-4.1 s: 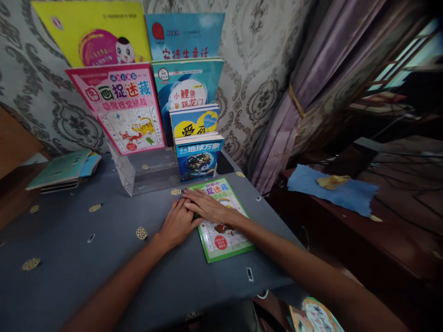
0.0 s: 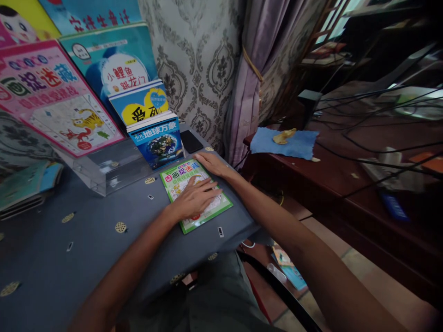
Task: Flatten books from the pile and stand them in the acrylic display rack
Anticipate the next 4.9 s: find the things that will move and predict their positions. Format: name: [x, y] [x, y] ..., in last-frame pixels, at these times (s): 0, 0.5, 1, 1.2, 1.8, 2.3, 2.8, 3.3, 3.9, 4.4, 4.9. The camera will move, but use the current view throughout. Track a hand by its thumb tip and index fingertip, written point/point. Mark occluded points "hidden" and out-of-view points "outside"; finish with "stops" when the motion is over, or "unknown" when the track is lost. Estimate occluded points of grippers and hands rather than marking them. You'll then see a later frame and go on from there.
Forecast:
green-bordered picture puzzle book: [195, 194] [195, 193] [194, 194] [195, 193] [194, 194] [194, 193] [194, 190] [194, 194] [194, 194] [194, 196] [188, 204]
left hand: [213, 198]/[222, 193] [217, 207]/[228, 202] [213, 209]/[227, 206] [210, 212]/[226, 209] [181, 232]/[205, 229] [171, 244]/[188, 237] [172, 245]/[189, 237] [173, 246]/[189, 237] [176, 205]/[173, 188] [175, 194]/[173, 187] [161, 198]/[152, 188]

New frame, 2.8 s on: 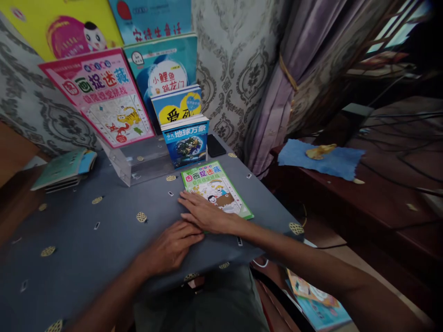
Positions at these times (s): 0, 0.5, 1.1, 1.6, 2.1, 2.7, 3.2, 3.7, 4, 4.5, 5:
green-bordered picture puzzle book: [216, 193] [215, 197] [213, 197] [213, 199] [206, 207] [208, 207] [205, 207] stops
left hand: [190, 242]/[207, 239] [191, 244]/[208, 239] [196, 204]/[193, 188] [196, 194]/[193, 187] [181, 196]/[172, 184] [192, 189]/[193, 181] [206, 202]/[212, 192] [230, 234]/[243, 231] [235, 237]/[244, 232] [196, 209]/[195, 197] [178, 195]/[173, 183]
right hand: [181, 215]/[175, 201] [204, 182]/[204, 171] [210, 179]/[211, 171] [209, 178]/[209, 171] [210, 181]/[205, 178] [217, 172]/[207, 161] [217, 171]/[206, 163] [216, 170]/[206, 163] [215, 171]/[206, 163] [207, 192]/[204, 181] [209, 203]/[205, 190]

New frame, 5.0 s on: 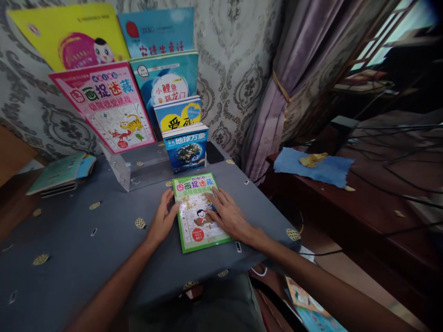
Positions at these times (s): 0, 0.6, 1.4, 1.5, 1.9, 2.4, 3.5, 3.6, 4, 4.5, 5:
green-bordered picture puzzle book: [201, 211] [197, 209] [162, 187] [163, 185] [165, 185] [167, 182] stops
left hand: [177, 201]/[173, 189] [174, 201]/[179, 190] [144, 196]/[147, 189] [145, 197]/[148, 188] [147, 197]/[149, 188] [148, 197]/[149, 185] [152, 198]/[139, 184] [152, 198]/[139, 184] [153, 198]/[141, 185] [70, 130]/[72, 130] [85, 118]/[92, 125]
right hand: [208, 209]/[204, 196] [210, 200]/[209, 184] [183, 190]/[181, 188] [183, 190]/[182, 189] [184, 190]/[183, 190] [184, 190]/[182, 189] [183, 188]/[183, 186] stops

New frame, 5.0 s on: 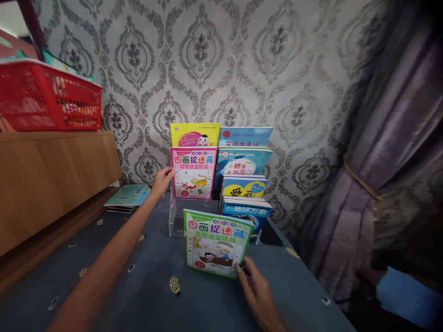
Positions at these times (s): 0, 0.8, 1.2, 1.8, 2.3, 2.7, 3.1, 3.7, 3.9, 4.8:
green-bordered picture puzzle book: [216, 244] [215, 245] [203, 228] [188, 156] [190, 165] [194, 170] [193, 173] stops
left hand: [175, 170]/[175, 175] [190, 243]/[194, 236] [180, 228]/[183, 225] unknown
right hand: [237, 267]/[234, 259] [236, 265]/[233, 257] [224, 253]/[223, 258] [214, 171]/[213, 173] [212, 177]/[208, 176] [216, 177]/[214, 159] [212, 183]/[207, 166] [210, 182]/[206, 165] [209, 183]/[205, 169] [210, 189]/[205, 174]

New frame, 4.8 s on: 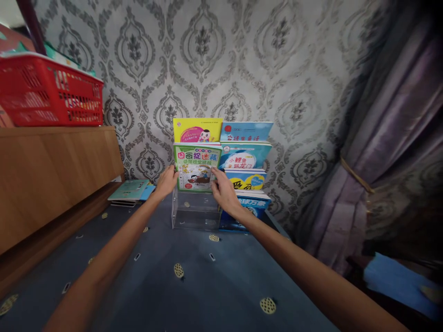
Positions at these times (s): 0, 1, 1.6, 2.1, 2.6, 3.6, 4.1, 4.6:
left hand: [177, 172]/[177, 173] [176, 163]/[176, 170] [177, 152]/[180, 159] [179, 149]/[182, 156] [179, 153]/[178, 156] [145, 217]/[145, 216] [135, 201]/[138, 190] [135, 200]/[138, 194]
right hand: [212, 182]/[207, 168] [207, 174]/[202, 163] [208, 174]/[202, 163] [209, 173]/[204, 162] [211, 175]/[205, 164] [191, 263]/[185, 264] stops

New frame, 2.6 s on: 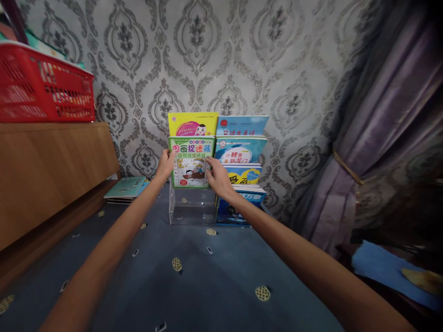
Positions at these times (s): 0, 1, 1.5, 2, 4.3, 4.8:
teal book with barcode: [125, 188] [125, 188] [127, 186] [128, 186] [125, 223] [125, 237]
left hand: [175, 149]/[174, 152] [142, 214]/[142, 213] [131, 198]/[134, 188] [132, 197]/[135, 191] [123, 204]/[114, 201] [124, 218]/[113, 217]
right hand: [207, 171]/[201, 159] [189, 256]/[183, 258] stops

